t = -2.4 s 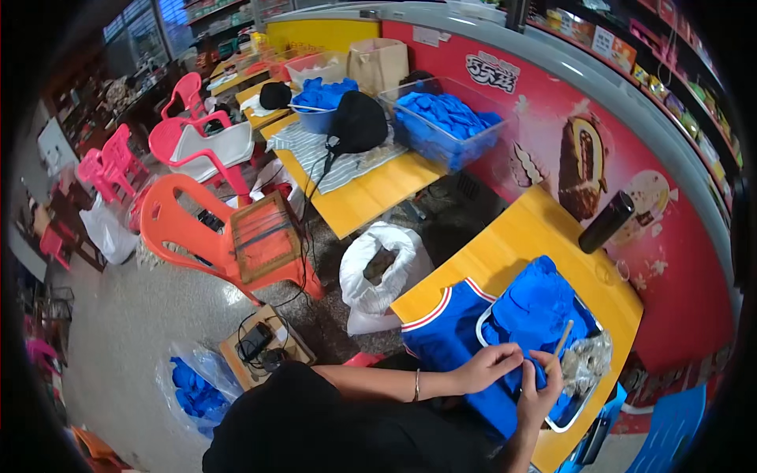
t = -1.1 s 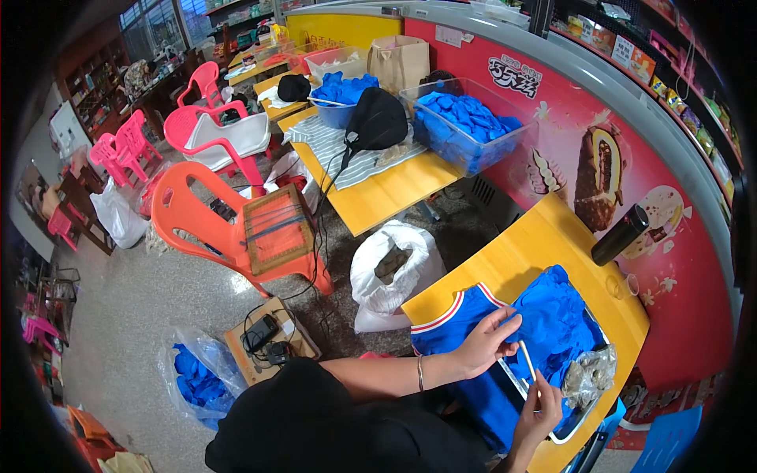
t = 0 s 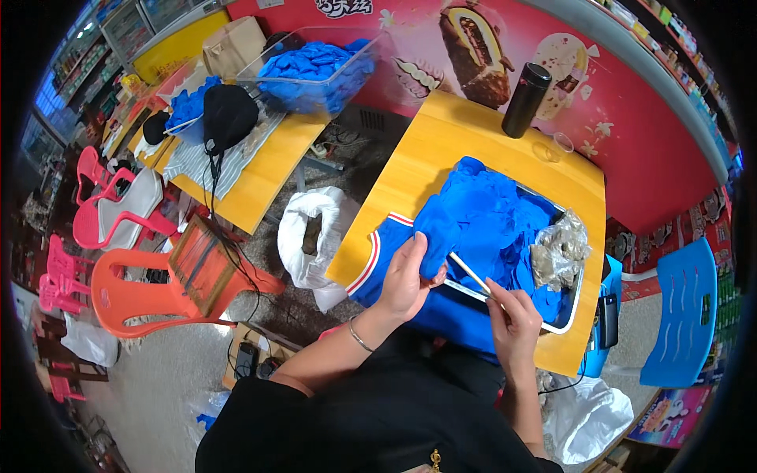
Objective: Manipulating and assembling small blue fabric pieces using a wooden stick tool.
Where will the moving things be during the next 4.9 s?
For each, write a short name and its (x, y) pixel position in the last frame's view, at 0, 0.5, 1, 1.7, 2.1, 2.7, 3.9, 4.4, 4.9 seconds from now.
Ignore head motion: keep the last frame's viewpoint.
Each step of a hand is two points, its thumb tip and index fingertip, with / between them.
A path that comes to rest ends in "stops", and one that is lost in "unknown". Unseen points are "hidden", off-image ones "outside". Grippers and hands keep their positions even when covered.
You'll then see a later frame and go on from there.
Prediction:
small blue fabric piece: (435, 236) (436, 239) (443, 247) (457, 272) (449, 274) (466, 277) (456, 284) (447, 287) (411, 281)
thin wooden stick: (473, 276) (482, 273) (483, 277) (489, 297) (485, 296) (478, 294) hidden (508, 255) (462, 292)
left hand: (422, 232)/(442, 240) (425, 237)/(435, 255) (423, 242)/(438, 257) (462, 282)/(449, 294) (441, 268)/(462, 239) (456, 254)/(469, 232) (453, 241)/(470, 234) (428, 249)/(451, 241) (396, 233)/(427, 248)
right hand: (495, 299)/(495, 281) (503, 297)/(503, 279) (503, 294)/(504, 279) (489, 296)/(488, 282) (486, 295)/(483, 280) (477, 296)/(474, 289) (496, 276)/(495, 264) (503, 288)/(504, 268) (492, 311)/(491, 295)

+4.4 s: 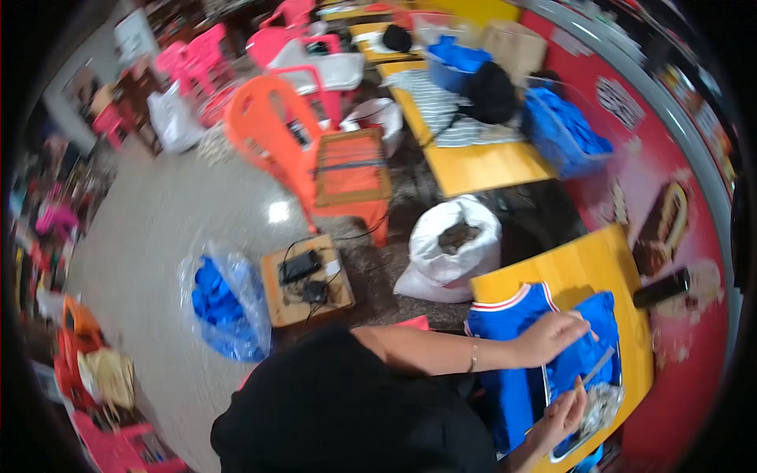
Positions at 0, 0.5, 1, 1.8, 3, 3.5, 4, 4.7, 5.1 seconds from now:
small blue fabric piece: (570, 358) (555, 336) (549, 358) (603, 336) (587, 366) (573, 372) (575, 359) (588, 359) (573, 364)
thin wooden stick: (595, 370) (565, 369) (568, 379) (578, 357) (568, 380) (569, 380) (567, 378) (565, 376) (575, 377)
left hand: (588, 325)/(593, 332) (575, 298)/(577, 324) (584, 349)/(571, 361) (615, 326)/(614, 327) (598, 376)/(600, 375) (607, 371)/(609, 369) (597, 339)/(613, 340) (604, 346)/(607, 342) (601, 341)/(605, 347)
right hand: (574, 389)/(583, 377) (566, 397)/(579, 385) (564, 394)/(569, 386) (578, 363)/(581, 353) (567, 387)/(574, 379) (566, 387)/(563, 382) (563, 385)/(561, 380) stops

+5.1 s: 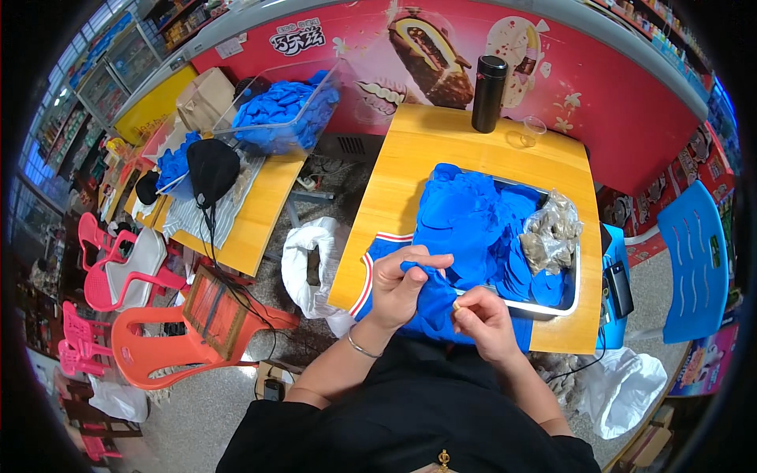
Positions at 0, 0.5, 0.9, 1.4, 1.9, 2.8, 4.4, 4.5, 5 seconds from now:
small blue fabric piece: (436, 299) (436, 293) (440, 281) (443, 290) (441, 296) (454, 293) (456, 297) (455, 297) (456, 305)
thin wooden stick: (454, 304) (462, 295) (466, 285) (468, 289) (462, 293) (476, 286) hidden hidden hidden
left hand: (422, 270)/(447, 254) (419, 277)/(449, 268) (437, 266)/(444, 250) (434, 271)/(437, 261) (429, 272)/(434, 261) (438, 278)/(448, 262) (446, 282)/(450, 266) (446, 282)/(450, 266) (446, 294)/(449, 280)
right hand: (460, 308)/(453, 303) (470, 302)/(466, 295) (473, 290)/(468, 284) (471, 295)/(472, 284) (463, 302)/(457, 297) (478, 291)/(478, 281) (468, 306)/(466, 296) (471, 303)/(469, 292) (470, 306)/(469, 300)

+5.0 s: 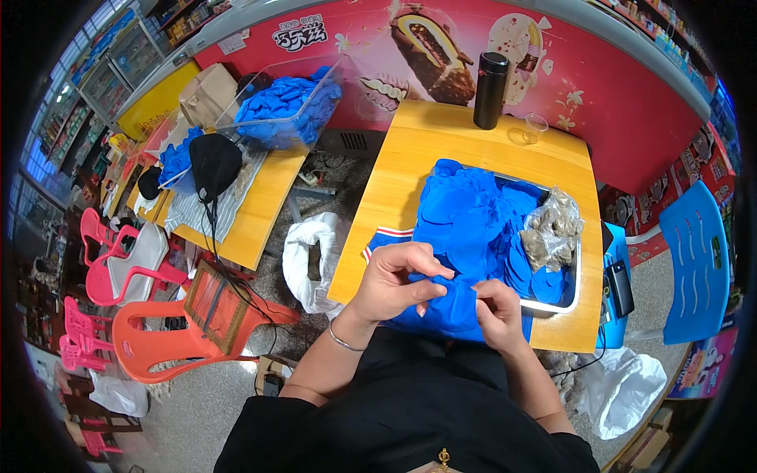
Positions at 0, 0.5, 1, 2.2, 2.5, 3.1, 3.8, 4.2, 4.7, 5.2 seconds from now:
small blue fabric piece: (454, 299) (454, 281) (452, 280) (449, 288) (452, 293) (449, 293) (461, 291) (463, 298) (459, 297) (465, 301)
left hand: (445, 288)/(448, 274) (435, 255)/(447, 247) (440, 275)/(445, 261) (450, 275)/(448, 262) (457, 283)/(456, 272) (447, 282)/(451, 267) (454, 276)/(453, 264) (457, 285)/(455, 275) (455, 282)/(456, 272) (460, 287)/(462, 277)
right hand: (469, 302)/(468, 295) (478, 288)/(477, 272) (478, 287)/(479, 277) (468, 307)/(462, 296) (474, 301)/(474, 291) (472, 305)/(469, 295) (474, 305)/(472, 292) (477, 303)/(472, 289) (472, 310)/(467, 288) (477, 314)/(469, 291)

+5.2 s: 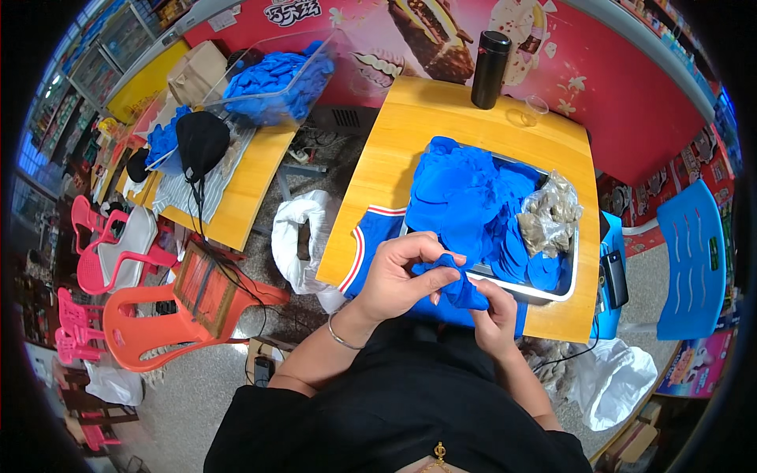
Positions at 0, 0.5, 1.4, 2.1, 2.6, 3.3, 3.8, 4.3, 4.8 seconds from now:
small blue fabric piece: (461, 286) (452, 293) (452, 285) (439, 288) (444, 294) (463, 295) (456, 281) stops
thin wooden stick: hidden hidden (472, 289) (452, 298) hidden hidden (472, 285) (474, 287) hidden
left hand: (456, 271)/(459, 261) (451, 277)/(455, 267) (442, 266)/(454, 250) (437, 265)/(441, 255) (447, 273)/(450, 263) (460, 275)/(454, 265) (453, 273)/(451, 257) (444, 271)/(448, 254) (451, 274)/(460, 256)
right hand: (473, 300)/(465, 276) (463, 306)/(459, 291) (472, 293)/(472, 281) (455, 305)/(451, 294) (462, 304)/(457, 295) (467, 301)/(468, 293) (478, 292)/(479, 282) (480, 294)/(480, 283) (474, 295)/(470, 284)

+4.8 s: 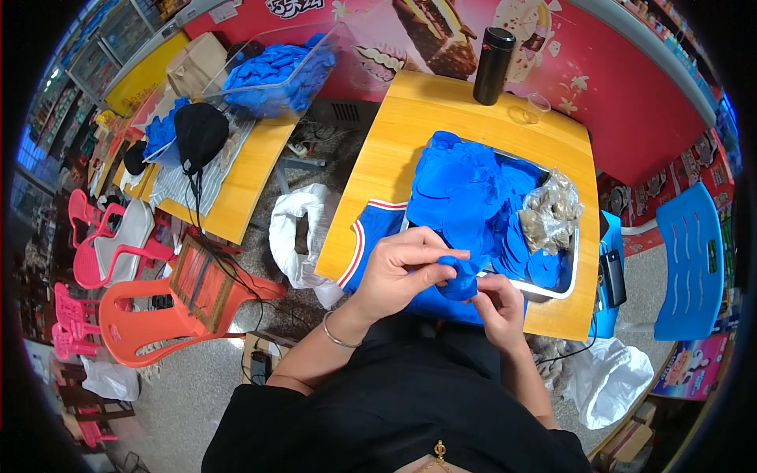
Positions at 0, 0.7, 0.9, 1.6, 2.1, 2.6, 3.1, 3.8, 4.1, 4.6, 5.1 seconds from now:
small blue fabric piece: (458, 278) (455, 288) (458, 289) (458, 288) (458, 291) (472, 286) (470, 290) (463, 290) (460, 292) (469, 291) (456, 308)
left hand: (454, 270)/(463, 252) (457, 274)/(462, 261) (449, 265)/(459, 254) (460, 279)/(470, 260) (456, 279)/(469, 261) (458, 287)/(474, 265) (457, 292)/(473, 271) (458, 291)/(470, 273) (456, 291)/(470, 271) (457, 295)/(479, 274) (449, 286)/(462, 271)
right hand: (475, 292)/(471, 280) (473, 297)/(464, 289) (476, 291)/(473, 279) (478, 294)/(475, 283) (474, 294)/(475, 284) (481, 295)/(487, 283) (481, 291)/(486, 283) (467, 298)/(474, 289) (461, 307)/(468, 296) (477, 289)/(487, 287) (471, 299)/(459, 293)

